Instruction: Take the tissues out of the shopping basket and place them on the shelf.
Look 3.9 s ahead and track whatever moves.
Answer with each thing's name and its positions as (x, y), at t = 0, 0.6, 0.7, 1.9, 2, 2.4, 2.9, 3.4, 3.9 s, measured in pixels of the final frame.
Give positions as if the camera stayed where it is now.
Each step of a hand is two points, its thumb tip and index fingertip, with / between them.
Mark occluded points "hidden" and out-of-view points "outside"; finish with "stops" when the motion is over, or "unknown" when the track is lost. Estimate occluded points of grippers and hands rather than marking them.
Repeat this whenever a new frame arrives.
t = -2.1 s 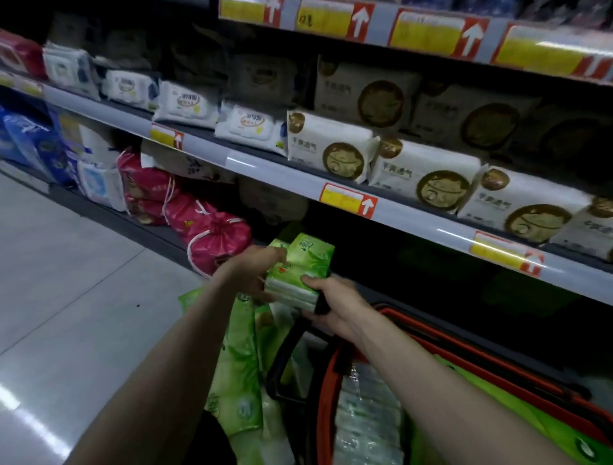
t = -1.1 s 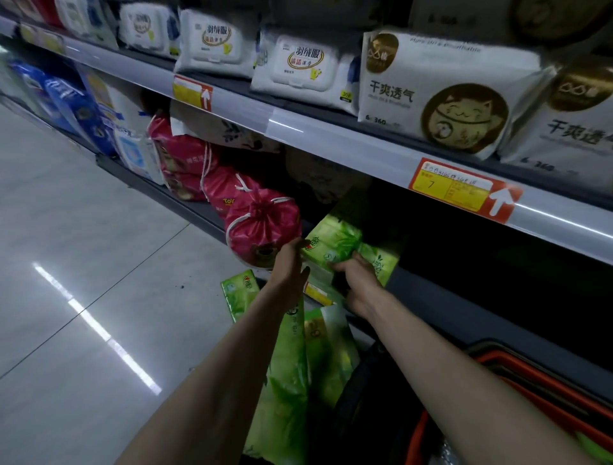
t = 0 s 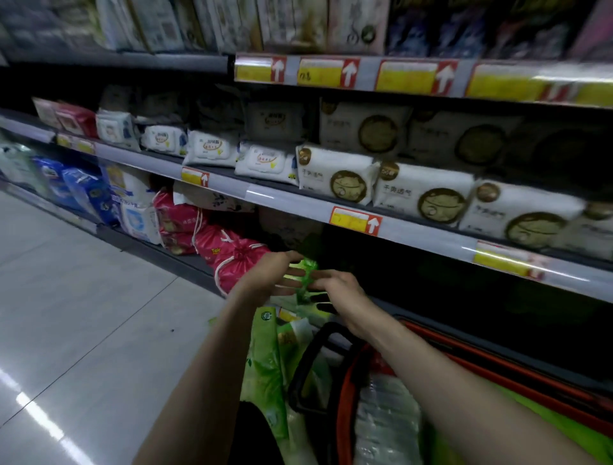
large bright green tissue pack: (536, 427) (536, 427) (536, 427) outside outside outside (448, 415) (494, 450) (515, 434)
left hand: (300, 256)/(304, 262) (466, 437)/(471, 430) (466, 446)/(471, 442) outside/(487, 427) outside/(486, 432) outside/(506, 444) outside/(516, 369) outside (465, 404)/(480, 380)
right hand: (309, 287)/(305, 281) outside outside outside outside outside outside outside outside

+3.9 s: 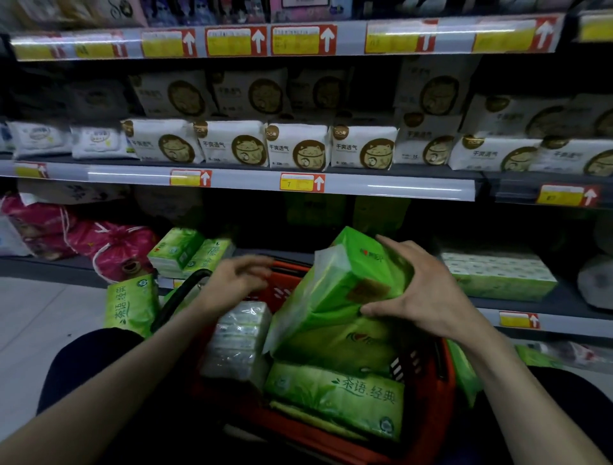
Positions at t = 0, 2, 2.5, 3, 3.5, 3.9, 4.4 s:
large bright green tissue pack: (340, 307) (305, 238) (308, 239) (317, 231) (312, 228) stops
left hand: (265, 284)/(273, 266) (266, 219)/(267, 220) unknown
right hand: (362, 315)/(372, 235) (333, 235)/(341, 236) (336, 258)/(335, 257) (329, 256)/(327, 249) (336, 244)/(329, 241) (317, 256)/(306, 257) (303, 324)/(301, 317)

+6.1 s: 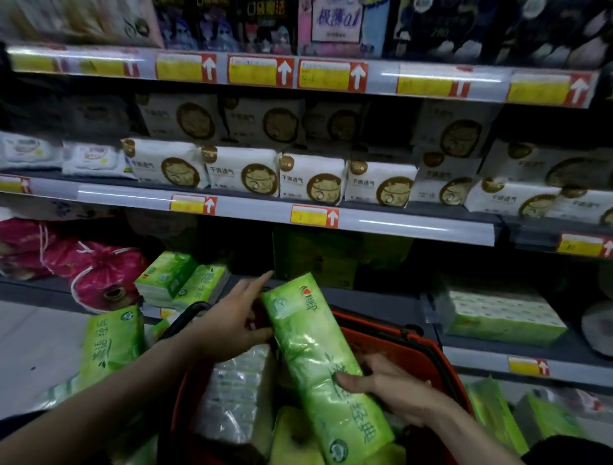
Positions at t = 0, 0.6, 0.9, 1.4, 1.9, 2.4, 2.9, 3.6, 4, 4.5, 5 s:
slim green tissue pack: (326, 369) (250, 293) (222, 273) (201, 276) (206, 280) (206, 279) (200, 271) (195, 281) stops
left hand: (274, 329)/(275, 271) (229, 283)/(234, 294) (188, 255)/(203, 266) (156, 273)/(174, 269) (164, 276)/(179, 275) (160, 275)/(177, 279) (194, 270)/(204, 268) (292, 350)/(299, 346) (328, 346)/(334, 331) outside outside
right hand: (331, 383)/(332, 379) (228, 301)/(228, 293) (200, 263)/(215, 266) (188, 275)/(197, 272) (192, 277)/(213, 269) (192, 278)/(212, 278) (231, 310)/(237, 304) (370, 377)/(367, 365) (372, 358)/(370, 346) outside outside

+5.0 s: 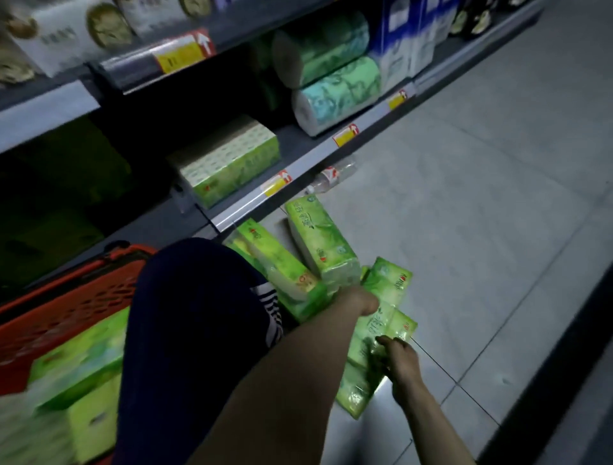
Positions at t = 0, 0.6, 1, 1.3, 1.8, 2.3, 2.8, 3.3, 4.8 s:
slim green tissue pack: (377, 309) (377, 310) (408, 230) (284, 73) outside outside outside outside outside
left hand: (371, 300)/(353, 299) (364, 322)/(360, 322) (384, 251)/(396, 247) (266, 158)/(307, 145) outside outside outside outside outside
right hand: (376, 341)/(378, 345) (375, 327)/(365, 326) (396, 258)/(393, 256) (312, 154)/(319, 144) outside outside outside outside outside

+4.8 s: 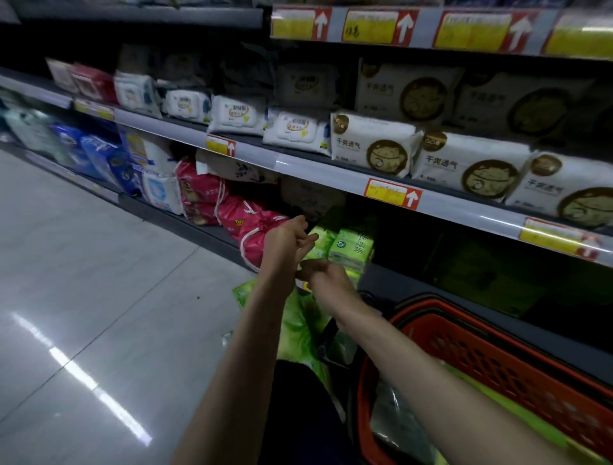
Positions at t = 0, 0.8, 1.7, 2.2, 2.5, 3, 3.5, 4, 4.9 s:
white-topped green tissue multipack: hidden (242, 455) (214, 434) (169, 340) (321, 271) outside outside outside outside
left hand: (305, 226)/(308, 223) (241, 399)/(226, 367) (209, 406)/(206, 408) (146, 267)/(158, 262) (278, 220)/(256, 198) outside outside outside outside
right hand: (299, 271)/(290, 269) (238, 381)/(238, 384) (215, 463)/(244, 381) (177, 344)/(227, 274) (412, 252)/(412, 253) outside outside outside outside

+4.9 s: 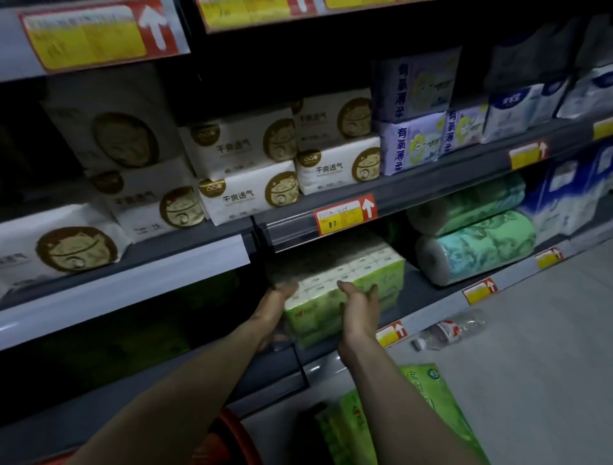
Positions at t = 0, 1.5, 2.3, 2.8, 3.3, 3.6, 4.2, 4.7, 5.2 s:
left hand: (297, 285)/(303, 295) (266, 351)/(271, 342) outside outside outside outside outside outside outside
right hand: (334, 277)/(368, 280) (281, 324)/(277, 335) outside outside outside outside outside outside/(70, 455) outside/(78, 396)

